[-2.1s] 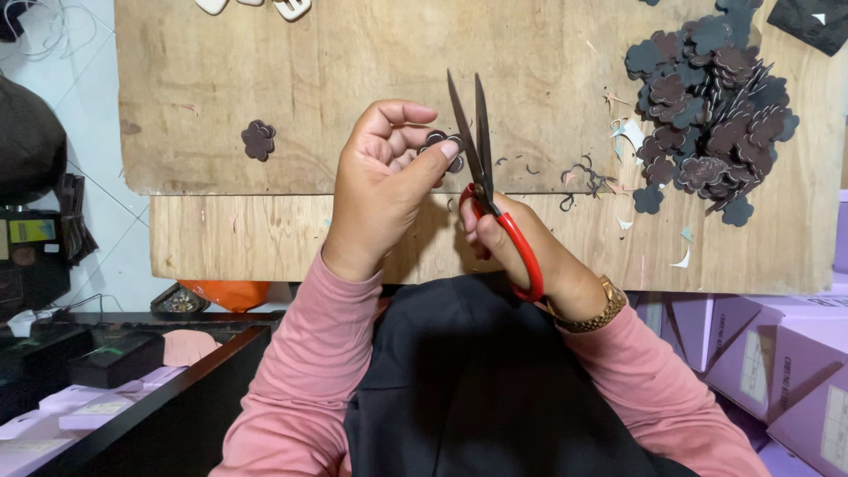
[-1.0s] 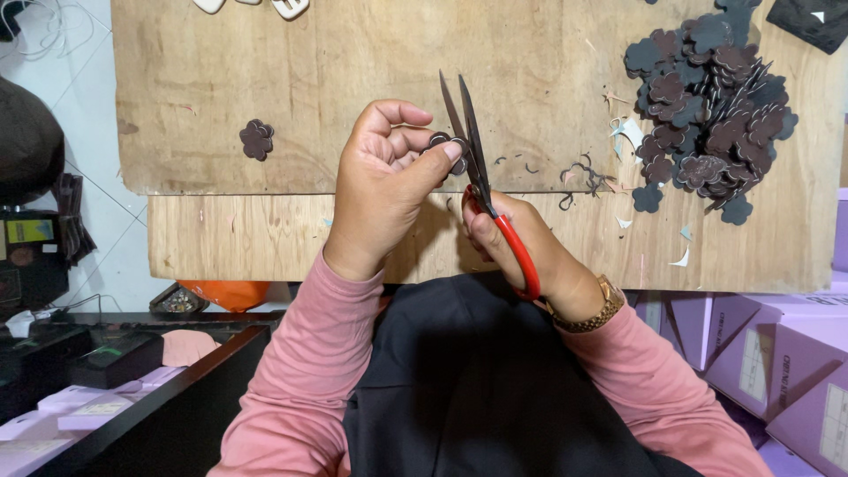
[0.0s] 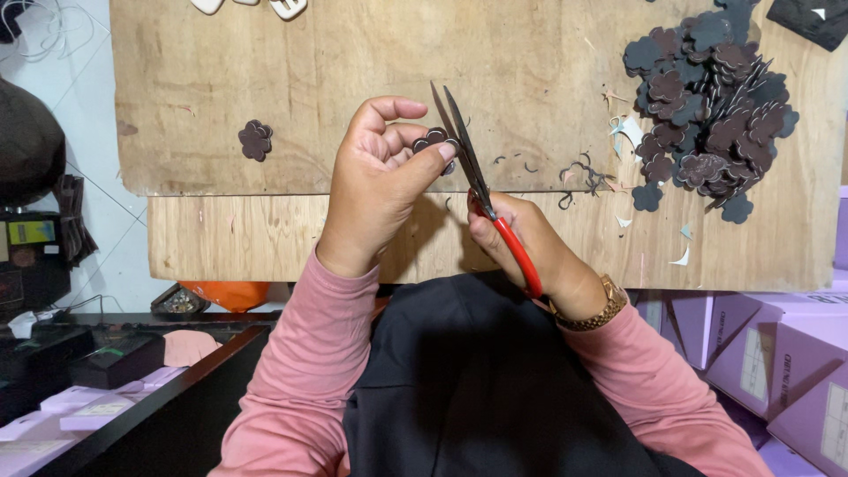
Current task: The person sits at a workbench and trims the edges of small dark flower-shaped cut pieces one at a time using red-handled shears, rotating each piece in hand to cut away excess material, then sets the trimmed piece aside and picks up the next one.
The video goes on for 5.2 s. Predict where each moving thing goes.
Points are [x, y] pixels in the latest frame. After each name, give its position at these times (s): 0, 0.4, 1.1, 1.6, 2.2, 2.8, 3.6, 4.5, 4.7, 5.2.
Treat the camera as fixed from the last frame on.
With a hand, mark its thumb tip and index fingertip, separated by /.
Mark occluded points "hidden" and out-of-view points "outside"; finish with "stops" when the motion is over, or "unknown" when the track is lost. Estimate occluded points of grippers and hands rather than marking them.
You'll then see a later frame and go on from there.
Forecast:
red-handled shears: [482, 197] [484, 192] [484, 183] [486, 168] [489, 148] [500, 125] [516, 75] [511, 37] [499, 28] [570, 80]
dark brown flower-shaped piece: [436, 148] [435, 138] [436, 124] [438, 105] [442, 85] [460, 49] [484, 7] outside outside [544, 29]
left hand: [443, 147]/[421, 106] [443, 137]/[418, 90] [440, 125]/[413, 76] [446, 107]/[416, 52] [452, 90]/[417, 30] [462, 57]/[422, 2] [487, 20]/outside outside outside [547, 31]/outside
right hand: [469, 223]/[479, 232] [473, 216]/[482, 228] [472, 208]/[481, 221] [477, 194]/[483, 209] [481, 171]/[488, 191] [491, 146]/[487, 167] [518, 99]/[494, 127] [510, 60]/[483, 79] [496, 52]/[474, 72] [566, 106]/[536, 115]

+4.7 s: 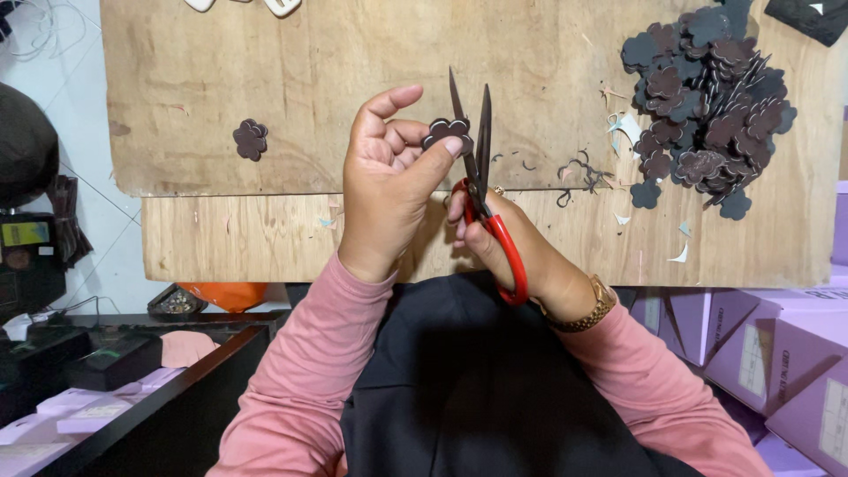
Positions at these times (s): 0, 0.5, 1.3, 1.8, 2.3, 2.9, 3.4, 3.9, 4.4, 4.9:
red-handled shears: [478, 196] [545, 239] [544, 260] [548, 264] [543, 267] [561, 260] [537, 246] [544, 239] [569, 244] [575, 246]
dark brown flower-shaped piece: [448, 138] [520, 196] [518, 221] [520, 225] [512, 226] [457, 272] [488, 270] [495, 256] [513, 257] [518, 260]
left hand: [452, 146]/[418, 91] [522, 203]/[492, 148] [523, 228]/[494, 171] [524, 232]/[495, 175] [519, 233]/[491, 173] [446, 279]/[429, 241] [416, 288]/[397, 262] [401, 287]/[391, 272] [405, 289]/[397, 279] [406, 290]/[395, 281]
right hand: [474, 235]/[457, 219] [539, 276]/[516, 256] [542, 298]/[520, 280] [553, 307]/[530, 289] [543, 307]/[530, 288] [510, 290]/[520, 276] [495, 279]/[508, 266] [501, 262]/[513, 253] [518, 262]/[531, 255] [523, 265]/[536, 257]

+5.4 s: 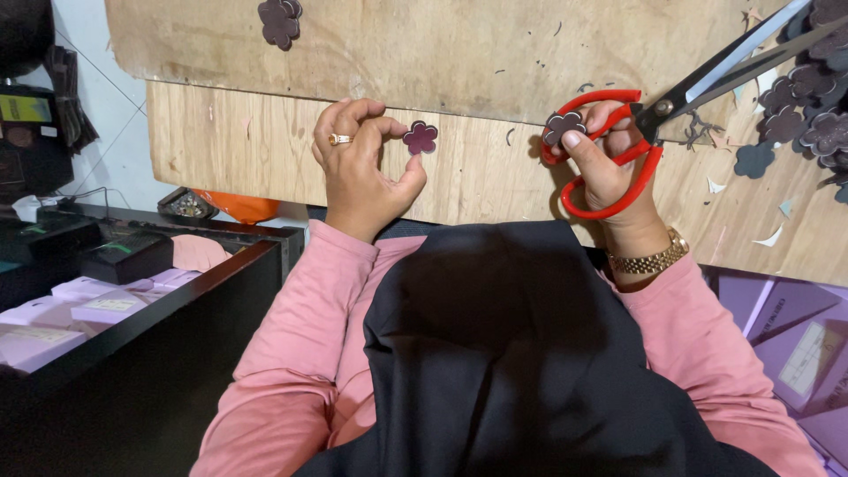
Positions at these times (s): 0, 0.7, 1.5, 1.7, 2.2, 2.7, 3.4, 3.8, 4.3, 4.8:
red-handled shears: [653, 114] [653, 115] [759, 5] outside outside [643, 155] [574, 153] [580, 152] [571, 159] [634, 141]
dark brown flower-shaped piece: [564, 130] [563, 130] [535, 65] [529, 44] [599, 31] [580, 77] [564, 68] [568, 67] [560, 80] [593, 71]
left hand: [412, 158]/[399, 139] [412, 159]/[399, 138] [519, 78]/[517, 69] [508, 57]/[500, 58] [550, 37]/[582, 30] [571, 90]/[574, 83] [552, 84]/[553, 96] [547, 70]/[564, 86] [554, 95]/[552, 106] [569, 94]/[549, 73]
right hand: [570, 137]/[590, 128] [571, 138]/[590, 126] [618, 58]/[617, 37] outside [638, 51]/[708, 12] [590, 220]/[570, 169] [546, 224]/[532, 175] [558, 213]/[524, 139] [558, 228]/[519, 155] [600, 199]/[557, 149]

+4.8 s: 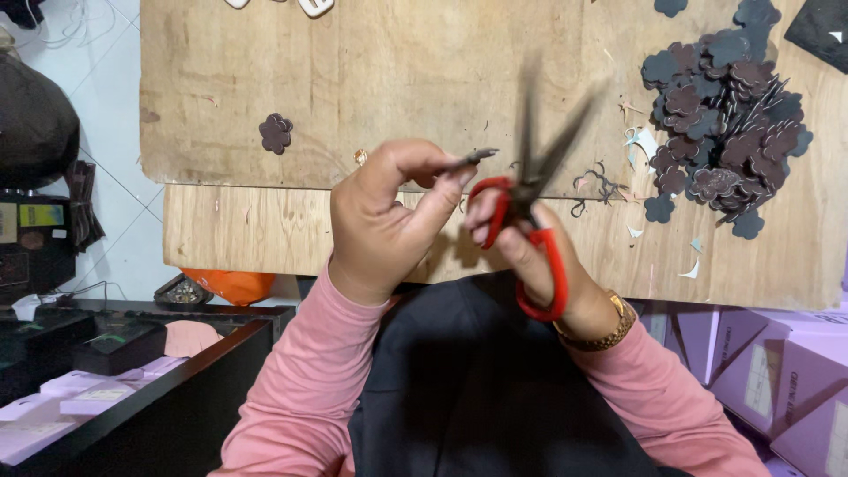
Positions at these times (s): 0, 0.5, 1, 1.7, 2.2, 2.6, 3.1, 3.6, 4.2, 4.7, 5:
red-handled shears: [523, 199] [632, 198] [493, 214] [491, 219] [492, 220] [491, 220] [490, 217] [491, 223] stops
dark brown flower-shaped piece: [474, 158] [508, 199] [461, 153] [471, 169] [471, 170] [468, 172] [467, 169] [468, 175] [465, 172] [468, 172] [472, 184]
left hand: [464, 172]/[448, 161] [489, 210]/[488, 207] [452, 164]/[436, 143] [466, 185]/[444, 148] [466, 185]/[444, 151] [464, 185]/[440, 153] [462, 185]/[444, 155] [466, 187]/[445, 156] [464, 186]/[444, 154] [468, 180]/[458, 164] [476, 191]/[468, 178]
right hand: [503, 239]/[478, 209] [522, 218]/[551, 189] [464, 264]/[463, 237] [466, 263]/[460, 223] [472, 257]/[468, 237] [481, 265]/[469, 242] [484, 259]/[470, 244] [488, 267]/[468, 244] [488, 262]/[477, 251] [495, 268]/[470, 247] [501, 273]/[468, 246]

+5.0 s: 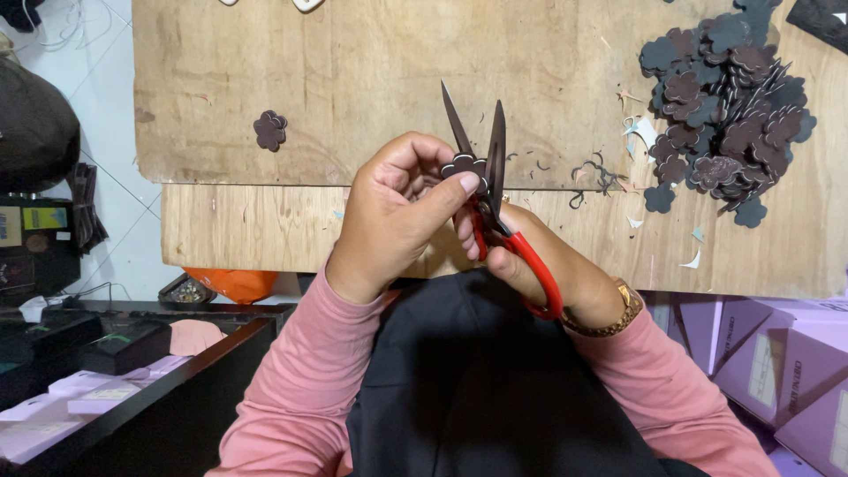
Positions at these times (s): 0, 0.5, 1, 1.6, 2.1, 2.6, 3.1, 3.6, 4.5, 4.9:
red-handled shears: [489, 212] [495, 209] [496, 212] [497, 213] [498, 210] [504, 212] [504, 218] [505, 217] [506, 206] [503, 208]
dark brown flower-shaped piece: [464, 174] [476, 177] [478, 184] [486, 189] [486, 183] [494, 186] [501, 193] [501, 193] [497, 181] [492, 181]
left hand: [467, 180]/[459, 167] [475, 180]/[471, 173] [474, 183]/[471, 176] [479, 187]/[473, 177] [480, 182]/[472, 172] [489, 181]/[483, 171] [495, 189]/[486, 178] [492, 190]/[486, 179] [489, 176]/[485, 169] [483, 177]/[480, 167]
right hand: [494, 262]/[463, 237] [504, 259]/[468, 238] [501, 262]/[465, 240] [502, 262]/[471, 237] [498, 251]/[471, 231] [498, 258]/[466, 212] [507, 272]/[464, 224] [505, 263]/[472, 232] [494, 250]/[477, 226] [493, 248]/[479, 232]

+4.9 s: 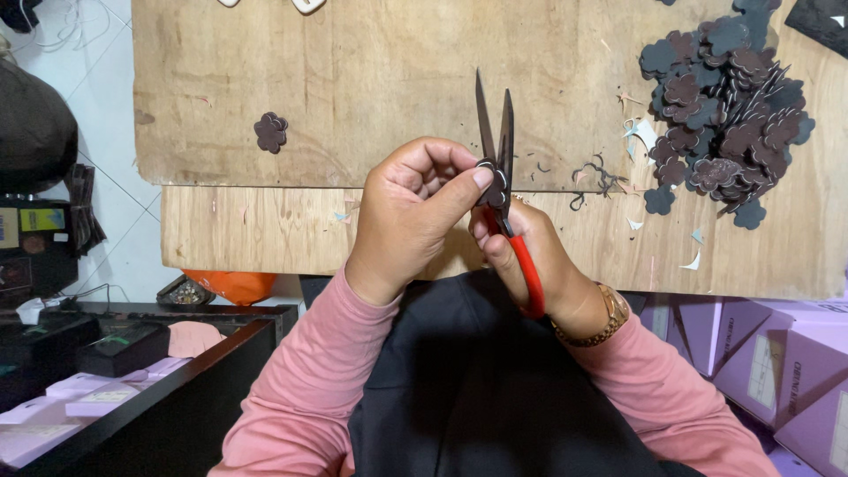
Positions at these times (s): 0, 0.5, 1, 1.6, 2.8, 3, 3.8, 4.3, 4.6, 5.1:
red-handled shears: [501, 208] [514, 192] [594, 168] [600, 172] [491, 205] [495, 204] [500, 204] stops
dark brown flower-shaped piece: [489, 182] [478, 172] [493, 200] [492, 185] [468, 162] [476, 174] [482, 175] stops
left hand: [480, 178]/[477, 168] [462, 170]/[468, 153] [487, 196]/[485, 149] [480, 184]/[473, 170] [465, 161]/[452, 154] [472, 168]/[459, 158] [477, 169]/[459, 169] [480, 167]/[463, 167] [478, 166]/[463, 166] [474, 162]/[461, 160]
right hand: [491, 248]/[477, 232] [498, 223]/[492, 224] [512, 205]/[531, 191] [521, 201]/[537, 192] [473, 244]/[462, 213] [483, 240]/[463, 209] [493, 239]/[468, 214] [492, 230]/[473, 221] [491, 229]/[475, 224] [492, 230]/[477, 229]

